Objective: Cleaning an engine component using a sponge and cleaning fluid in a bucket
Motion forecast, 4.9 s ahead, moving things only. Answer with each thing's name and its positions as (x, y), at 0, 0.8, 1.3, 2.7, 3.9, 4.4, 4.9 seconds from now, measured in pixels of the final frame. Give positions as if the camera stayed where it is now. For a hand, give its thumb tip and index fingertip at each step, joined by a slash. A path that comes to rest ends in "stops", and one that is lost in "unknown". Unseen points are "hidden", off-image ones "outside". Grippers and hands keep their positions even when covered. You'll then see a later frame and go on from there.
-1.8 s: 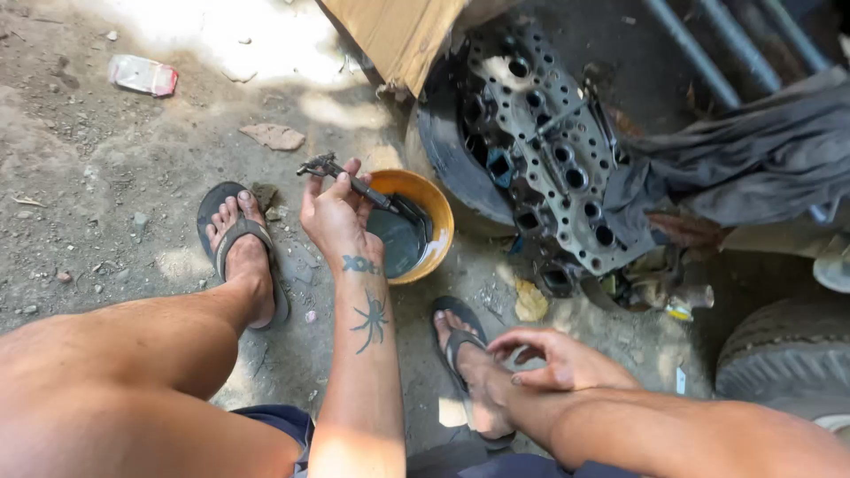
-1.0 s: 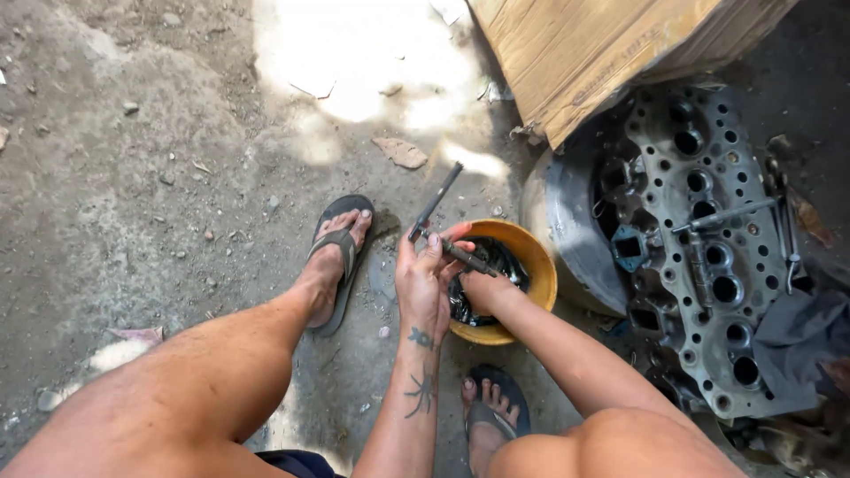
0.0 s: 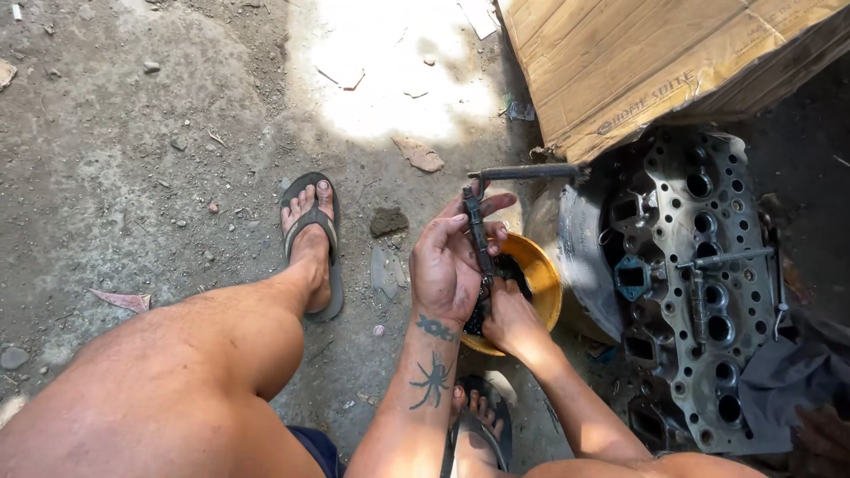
metal fuel injector with black hose: (478, 236) (499, 237) (495, 222) (494, 236) (491, 232) (492, 233) (499, 248)
olive-yellow sponge: hidden hidden hidden (530, 260) (511, 263) (514, 266) (524, 273)
left hand: (464, 223)/(486, 184) (485, 216)/(510, 181) (483, 206)/(490, 172) (488, 223)/(486, 207) (493, 229)/(490, 214) (492, 226)/(487, 210) (495, 222)/(495, 207)
right hand: (492, 314)/(494, 285) (482, 310)/(486, 306) (503, 272)/(487, 274) (544, 252)/(527, 231) (510, 255)/(509, 239) (498, 266)/(510, 239) (510, 266)/(507, 249)

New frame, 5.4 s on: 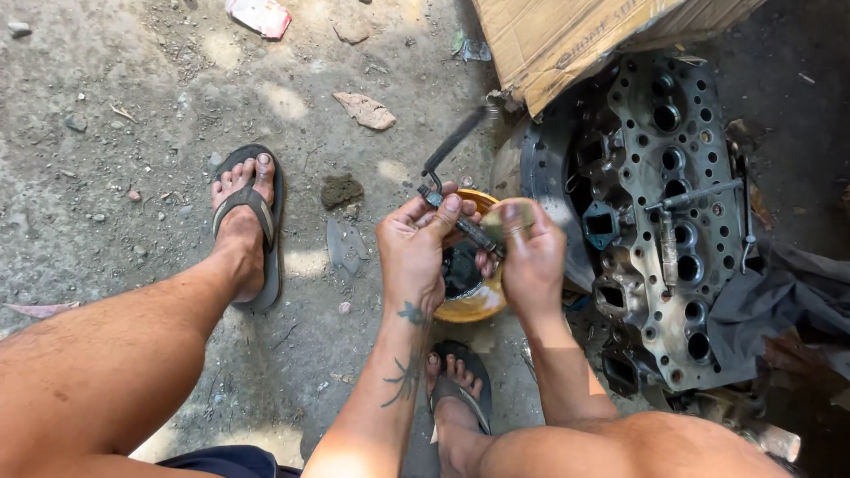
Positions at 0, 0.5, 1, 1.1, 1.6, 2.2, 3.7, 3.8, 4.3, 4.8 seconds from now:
metal fuel injector with black hose: (465, 223) (468, 224) (459, 215) (455, 211) (455, 210) (446, 206) (443, 201) (438, 198) (426, 195) (427, 199)
olive-yellow sponge: (505, 220) (512, 219) (512, 221) (533, 220) (528, 229) (501, 233) (479, 239) hidden hidden hidden
left hand: (459, 197)/(455, 186) (456, 198)/(458, 187) (444, 194)/(450, 180) (439, 192)/(444, 179) (434, 192)/(438, 175) (429, 190)/(432, 168) (441, 190)/(456, 172) (435, 191)/(450, 170) (424, 206)/(447, 165) (432, 217)/(455, 170)
right hand: (510, 203)/(493, 208) (531, 201)/(511, 208) (532, 198)/(503, 220) (563, 204)/(536, 197) (556, 209)/(523, 205) (518, 218)/(505, 197) (476, 234)/(470, 220) (453, 271)/(442, 265) (441, 298)/(444, 277) (440, 280)/(444, 268)

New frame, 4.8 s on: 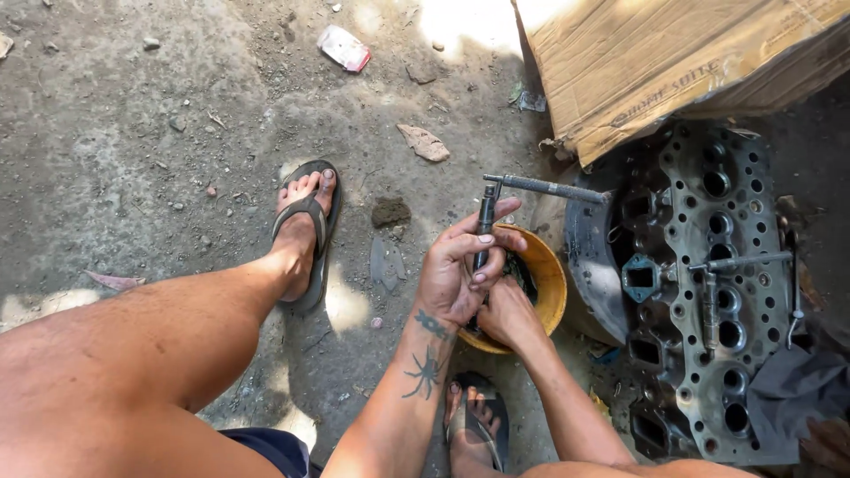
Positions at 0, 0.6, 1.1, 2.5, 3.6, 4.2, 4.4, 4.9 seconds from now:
metal fuel injector with black hose: (485, 226) (472, 236) (462, 244) (454, 251) (482, 232) (479, 239) (489, 253) (501, 244)
olive-yellow sponge: hidden hidden hidden (543, 249) (518, 261) (524, 280) (533, 283) (561, 292)
left hand: (488, 242)/(514, 203) (479, 242)/(526, 204) (493, 268)/(517, 216) (473, 266)/(510, 216) (508, 218)/(525, 187) (507, 219)/(516, 183) (529, 223)/(534, 181) (522, 230)/(523, 196)
right hand: (478, 306)/(482, 296) (484, 285)/(484, 288) (514, 282)/(499, 262) (529, 271)/(537, 264) (513, 276)/(524, 255) (528, 281)/(520, 264) (554, 250)/(528, 270) (537, 280)/(534, 265)

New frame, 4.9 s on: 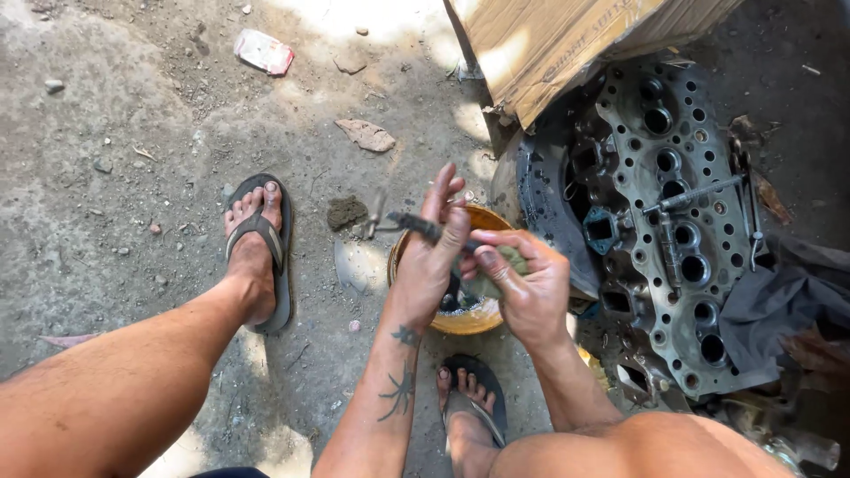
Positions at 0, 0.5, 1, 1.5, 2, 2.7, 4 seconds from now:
metal fuel injector with black hose: (429, 230) (456, 219) (448, 213) (446, 214) (510, 245) (497, 234) (457, 223)
olive-yellow sponge: (505, 264) (556, 250) (535, 241) (547, 230) (588, 301) (572, 310) (583, 216)
left hand: (442, 212)/(445, 175) (445, 207)/(449, 206) (466, 209)/(460, 204) (445, 210)/(444, 198) (497, 235)/(515, 227) (494, 231)/(502, 215) (453, 212)/(456, 208)
right hand: (478, 257)/(474, 242) (603, 214)/(558, 209) (520, 272)/(546, 233) (556, 217)/(537, 224) (553, 296)/(562, 281) (578, 284)/(559, 279) (602, 216)/(598, 204)

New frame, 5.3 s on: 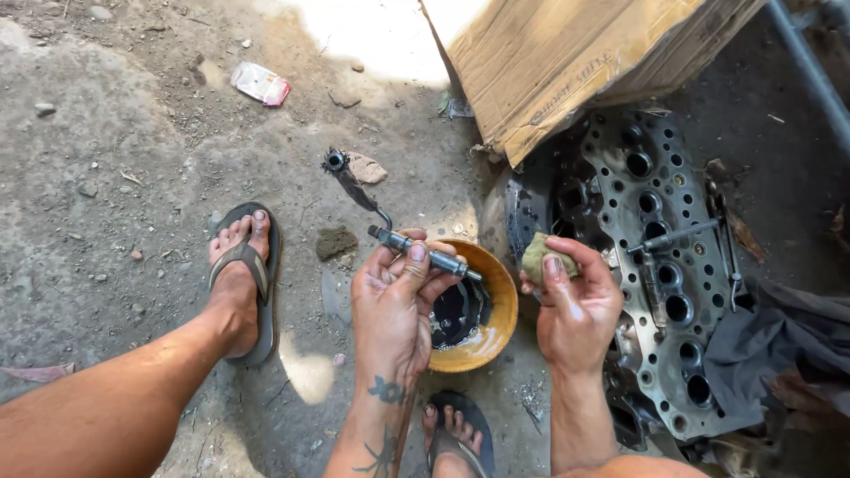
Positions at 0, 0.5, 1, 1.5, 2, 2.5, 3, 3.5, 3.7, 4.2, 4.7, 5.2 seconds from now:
metal fuel injector with black hose: (428, 255) (440, 247) (463, 250) (480, 257) (481, 273) (477, 271) (472, 268) (462, 264) (469, 266) (463, 268) (428, 242) (439, 257)
olive-yellow sponge: (545, 259) (496, 306) (525, 264) (496, 259) (517, 238) (554, 226) (504, 232) (539, 231) (508, 243) (548, 242) (457, 296) (490, 263)
left hand: (420, 244)/(422, 237) (473, 269)/(446, 213) (492, 280)/(448, 223) (494, 294)/(469, 224) (486, 304)/(478, 229) (480, 301)/(490, 238) (479, 291)/(469, 244) (470, 280)/(458, 236) (475, 281)/(471, 235) (461, 274)/(467, 225) (445, 249)/(439, 234) (437, 243)/(437, 236)
right hand: (552, 259)/(551, 243) (486, 296)/(489, 293) (539, 280)/(552, 241) (503, 278)/(508, 272) (527, 249)/(527, 239) (562, 236)/(562, 223) (516, 253)/(495, 246) (538, 247)/(534, 227) (505, 254)/(491, 234) (549, 253)/(567, 238) (436, 295)/(434, 282) (489, 266)/(491, 254)

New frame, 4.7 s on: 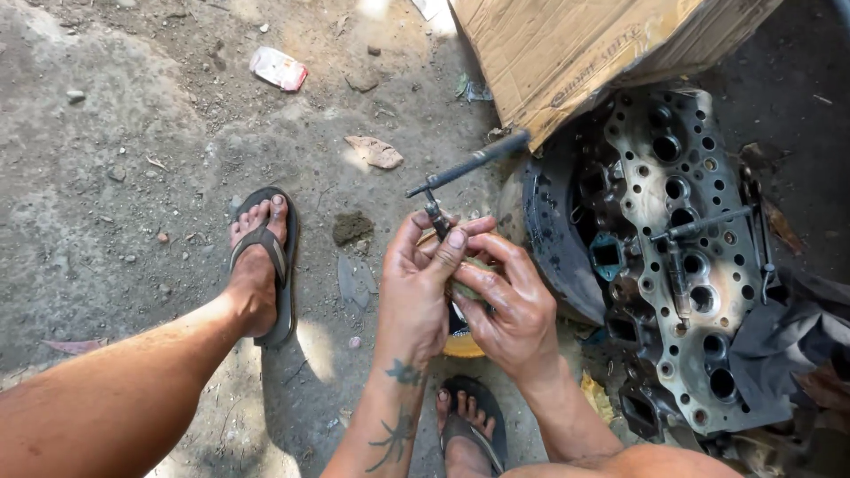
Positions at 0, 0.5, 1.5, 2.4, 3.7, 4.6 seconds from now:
metal fuel injector with black hose: (442, 227) (453, 242) (457, 243) (451, 237) (457, 241) (470, 248)
olive-yellow sponge: (470, 281) (505, 249) (510, 263) (529, 247) (541, 291) (548, 307)
left hand: (459, 234)/(454, 219) (451, 228)/(452, 221) (460, 236)/(452, 219) (433, 234)/(428, 218) (437, 230)/(444, 216) (453, 238)/(461, 226)
right hand: (449, 280)/(447, 266) (504, 252)/(507, 240) (486, 269)/(491, 255) (549, 254)/(542, 240) (500, 280)/(512, 276) (517, 305)/(531, 274)

